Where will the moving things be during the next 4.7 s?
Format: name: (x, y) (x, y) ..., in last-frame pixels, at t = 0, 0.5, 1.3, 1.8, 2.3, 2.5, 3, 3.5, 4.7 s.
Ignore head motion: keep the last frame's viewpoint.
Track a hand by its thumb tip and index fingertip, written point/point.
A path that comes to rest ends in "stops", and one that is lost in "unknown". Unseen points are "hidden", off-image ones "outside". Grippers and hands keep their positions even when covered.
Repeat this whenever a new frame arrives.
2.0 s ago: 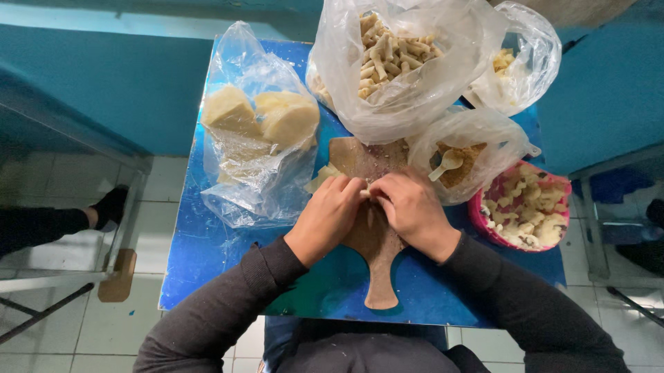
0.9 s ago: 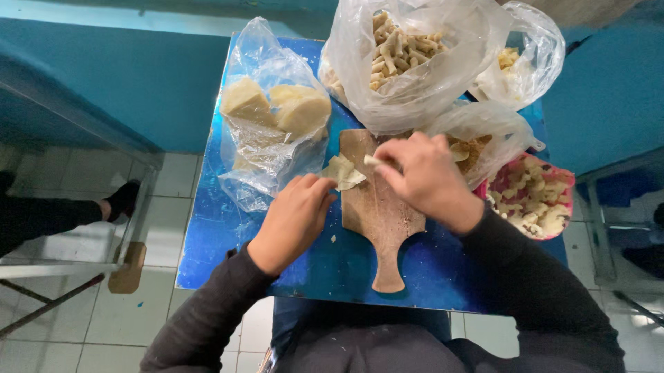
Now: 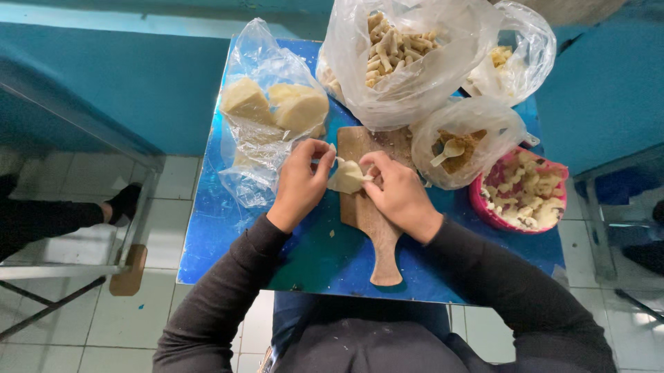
thin pastry wrapper sheet: (348, 177) (369, 194) (369, 194) (367, 191) (372, 192) (370, 194) (378, 197) (387, 197) (379, 197)
crumpled pastry wrapper piece: hidden (354, 170) (356, 135) hidden hidden hidden hidden hidden (356, 161)
left hand: (331, 153)/(328, 151) (353, 178)/(355, 163) (349, 146)/(350, 134) (351, 183)/(349, 162) (357, 184)/(365, 171) (360, 183)/(364, 177) (366, 182)/(371, 174) (379, 200)/(387, 182) (363, 203)/(367, 201)
right hand: (365, 184)/(365, 165) (395, 209)/(386, 188) (391, 211)/(387, 196) (393, 207)/(391, 191) (384, 185)/(384, 179) (385, 201)/(377, 192) (406, 206)/(398, 189) (406, 202)/(395, 176) (460, 192)/(451, 180)

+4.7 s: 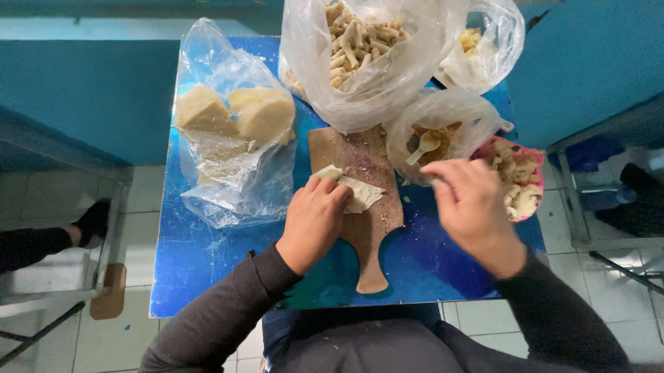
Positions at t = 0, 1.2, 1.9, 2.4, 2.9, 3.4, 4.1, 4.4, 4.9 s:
left hand: (344, 203)/(348, 200) (339, 196)/(329, 194) (338, 196)/(330, 188) (336, 188)/(334, 180) (331, 183)/(331, 175) (357, 196)/(354, 189) (379, 178)/(382, 169) (368, 191)/(377, 181) (329, 202)/(339, 195)
right hand: (440, 184)/(430, 173) (541, 195)/(523, 196) (460, 218)/(428, 200) (378, 185)/(351, 166) (384, 190)/(369, 179) (420, 169)/(410, 153) (458, 120)/(460, 116) (465, 118)/(463, 114) (474, 118)/(470, 114)

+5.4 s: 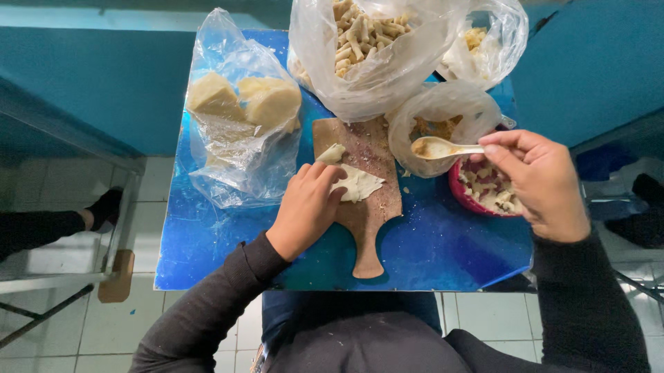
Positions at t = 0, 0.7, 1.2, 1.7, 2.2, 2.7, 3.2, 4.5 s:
small white plastic spoon: (444, 149) (382, 172) (371, 185) (424, 152) (429, 150) (434, 148) stops
left hand: (342, 193)/(342, 178) (343, 188)/(349, 173) (340, 189)/(332, 184) (343, 200)/(336, 194) (351, 194)/(347, 182) (356, 185)/(351, 175) (356, 196)/(356, 180) (357, 204)/(357, 200)
right hand: (490, 149)/(482, 144) (418, 167)/(413, 162) (420, 211)/(398, 197) (465, 187)/(453, 173) (418, 183)/(412, 164) (384, 190)/(385, 184) (376, 192)/(372, 184) (372, 204)/(369, 197)

